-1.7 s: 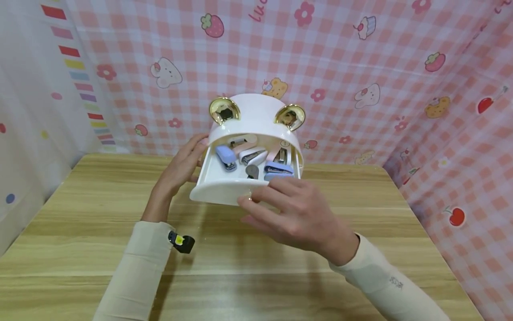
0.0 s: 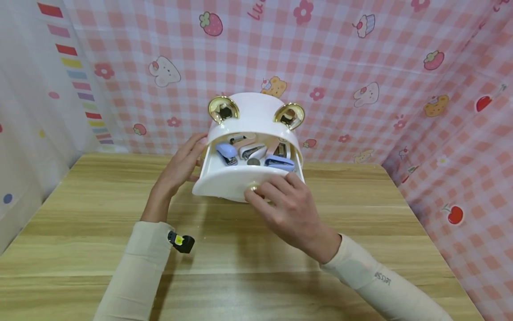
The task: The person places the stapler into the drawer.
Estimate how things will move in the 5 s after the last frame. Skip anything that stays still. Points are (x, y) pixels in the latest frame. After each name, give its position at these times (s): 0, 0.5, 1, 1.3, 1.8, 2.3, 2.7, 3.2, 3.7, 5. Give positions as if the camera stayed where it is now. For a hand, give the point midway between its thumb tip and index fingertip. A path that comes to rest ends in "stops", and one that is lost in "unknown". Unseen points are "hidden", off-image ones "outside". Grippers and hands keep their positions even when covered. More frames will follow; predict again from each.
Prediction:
white top drawer with gold knob: (248, 181) (249, 176) (249, 171) (250, 166) (251, 161) (251, 158) (251, 156) (252, 153) (252, 150) (252, 148)
right hand: (249, 191) (250, 187) (251, 182) (250, 178) (248, 174) (249, 170) (250, 168) (251, 164) (250, 159) (248, 156)

